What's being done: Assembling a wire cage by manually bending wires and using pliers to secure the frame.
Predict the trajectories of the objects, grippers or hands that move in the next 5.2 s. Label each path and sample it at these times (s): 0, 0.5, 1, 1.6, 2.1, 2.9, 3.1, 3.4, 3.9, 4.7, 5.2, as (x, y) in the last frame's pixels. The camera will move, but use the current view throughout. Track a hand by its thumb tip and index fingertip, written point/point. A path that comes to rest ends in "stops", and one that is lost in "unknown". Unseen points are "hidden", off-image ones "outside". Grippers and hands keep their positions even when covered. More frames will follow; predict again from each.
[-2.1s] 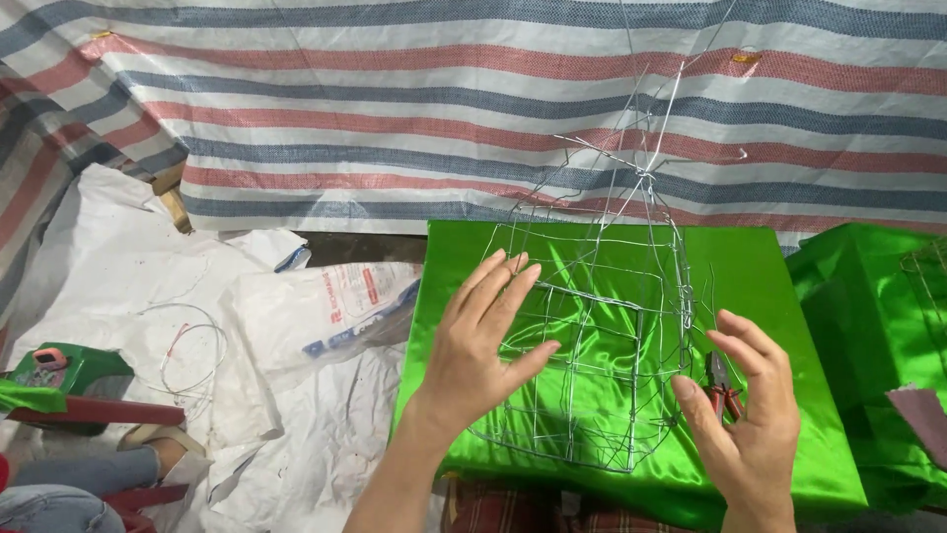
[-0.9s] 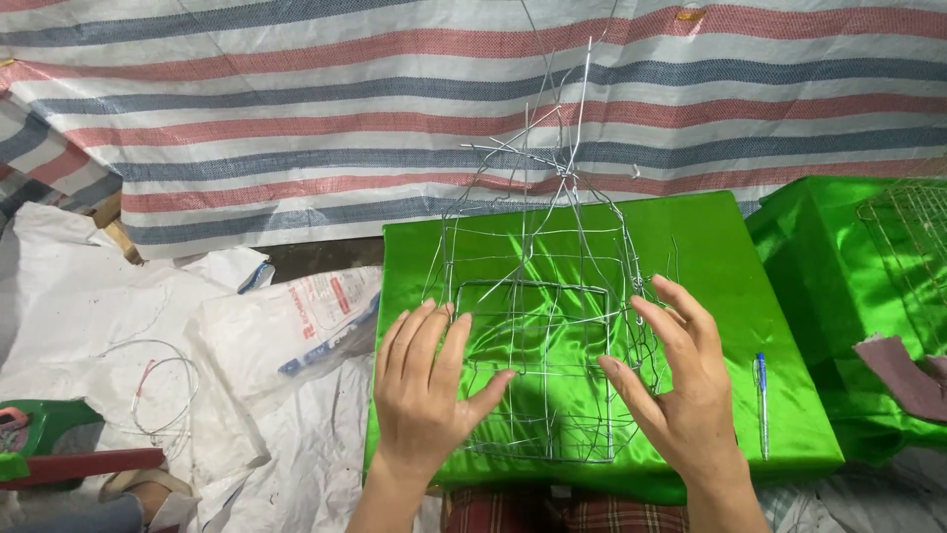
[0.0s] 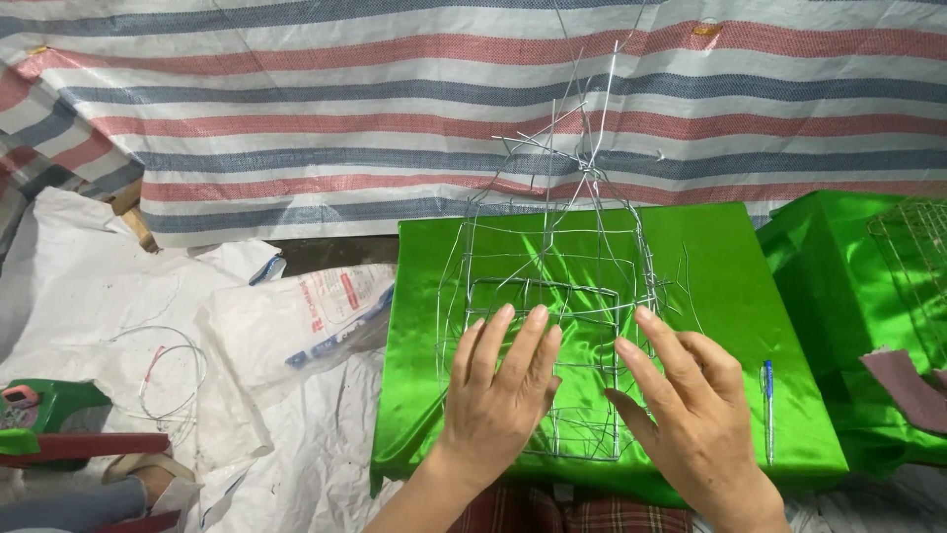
silver wire cage: (552, 305) (551, 305) (552, 303) (550, 307) (552, 311) (553, 309) (550, 310) (538, 316) (533, 315) (538, 320) (543, 320)
left hand: (558, 367)/(549, 333) (551, 356)/(540, 312) (545, 347)/(547, 316) (543, 345)/(547, 323) (554, 365)/(537, 332) (481, 389)/(448, 335) (489, 403)/(456, 353) (516, 431)/(482, 389) (533, 440)/(499, 401) (523, 370)/(487, 327) (531, 354)/(496, 307)
right hand: (605, 384)/(622, 342) (622, 357)/(605, 325) (616, 358)/(608, 332) (613, 361)/(609, 336) (613, 368)/(611, 334) (630, 393)/(666, 343) (641, 377)/(668, 329) (651, 346)/(660, 296) (646, 325)/(653, 276) (601, 390)/(612, 350) (586, 396)/(591, 356)

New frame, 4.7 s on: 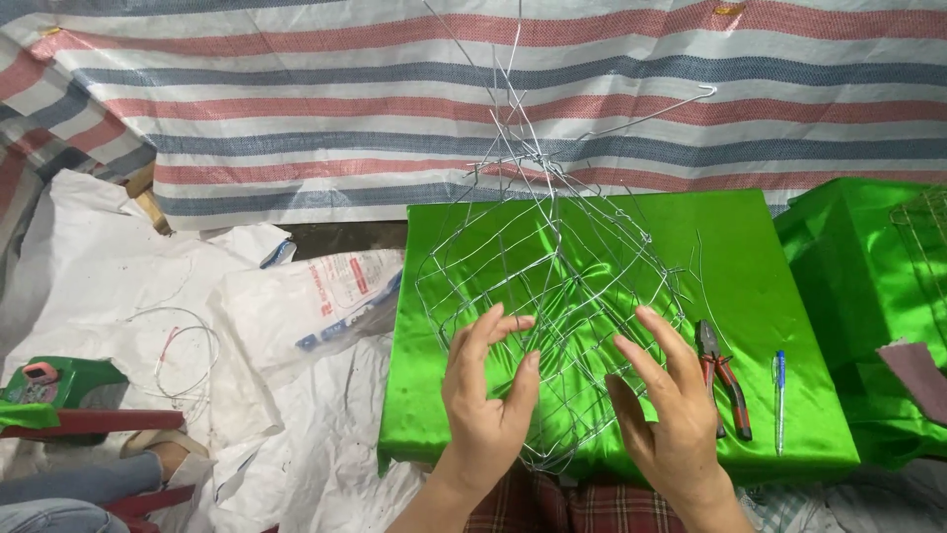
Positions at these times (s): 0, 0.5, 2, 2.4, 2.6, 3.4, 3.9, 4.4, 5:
left hand: (532, 354)/(498, 309) (541, 337)/(507, 289) (545, 348)/(507, 304) (547, 349)/(509, 306) (552, 350)/(510, 306) (551, 351)/(513, 309) (557, 361)/(504, 314) (527, 361)/(494, 324) (530, 359)/(516, 333)
right hand: (611, 376)/(624, 336) (595, 382)/(602, 341) (613, 327)/(603, 295) (615, 333)/(606, 299) (616, 337)/(608, 303) (610, 352)/(600, 320) (610, 353)/(599, 323) (607, 346)/(598, 316) (631, 351)/(632, 317)

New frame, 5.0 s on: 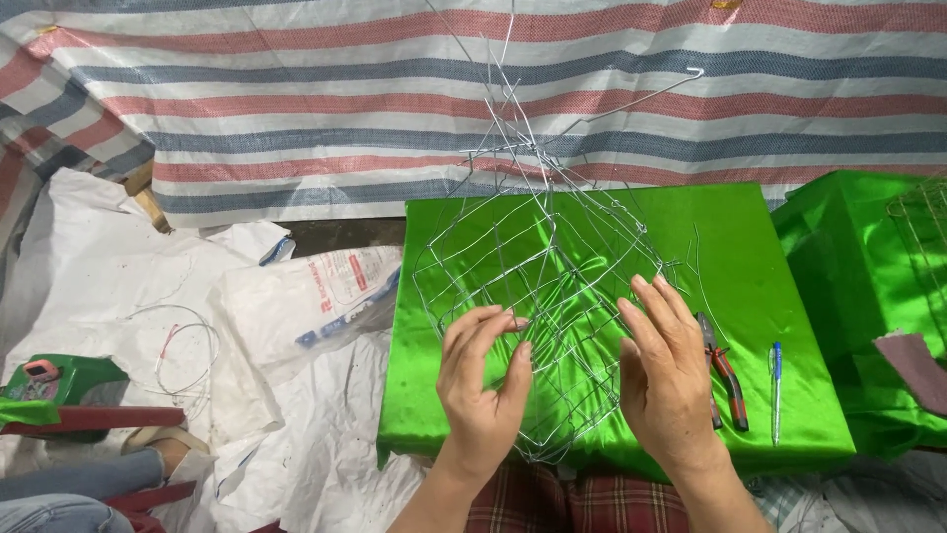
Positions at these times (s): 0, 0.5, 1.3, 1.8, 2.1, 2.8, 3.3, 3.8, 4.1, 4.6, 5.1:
silver wire cage: (542, 296) (543, 293) (542, 289) (542, 285) (542, 285) (541, 289) (535, 288) (560, 261) (563, 272) (556, 276) (557, 280)
left hand: (526, 346)/(511, 320) (519, 356)/(502, 327) (541, 389)/(523, 365) (538, 386)/(524, 363) (538, 385)/(524, 362) (555, 442)/(481, 402) (539, 425)/(461, 386) (474, 363)/(422, 329) (473, 361)/(432, 326) (468, 367)/(436, 335) (469, 367)/(440, 332)
right hand: (627, 338)/(627, 304) (622, 349)/(633, 321) (574, 384)/(602, 351) (561, 385)/(596, 352) (563, 383)/(598, 349) (686, 321)/(702, 294) (682, 291)/(647, 284) (697, 355)/(670, 333) (685, 369)/(664, 346) (670, 375)/(665, 346) (670, 375)/(667, 347)

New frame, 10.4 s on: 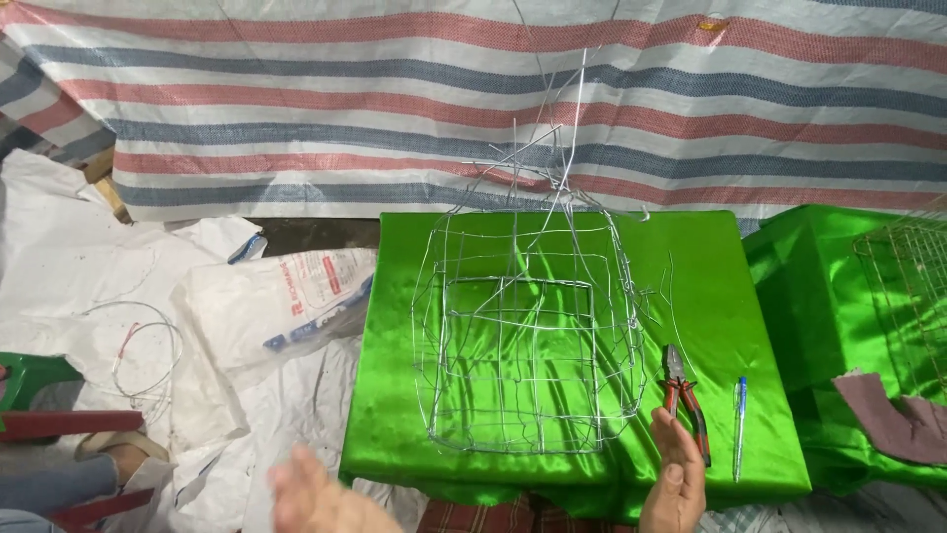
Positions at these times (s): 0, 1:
left hand: outside/(285, 507) (455, 435)/(418, 394)
right hand: (676, 466)/(674, 427) (627, 445)/(636, 407)

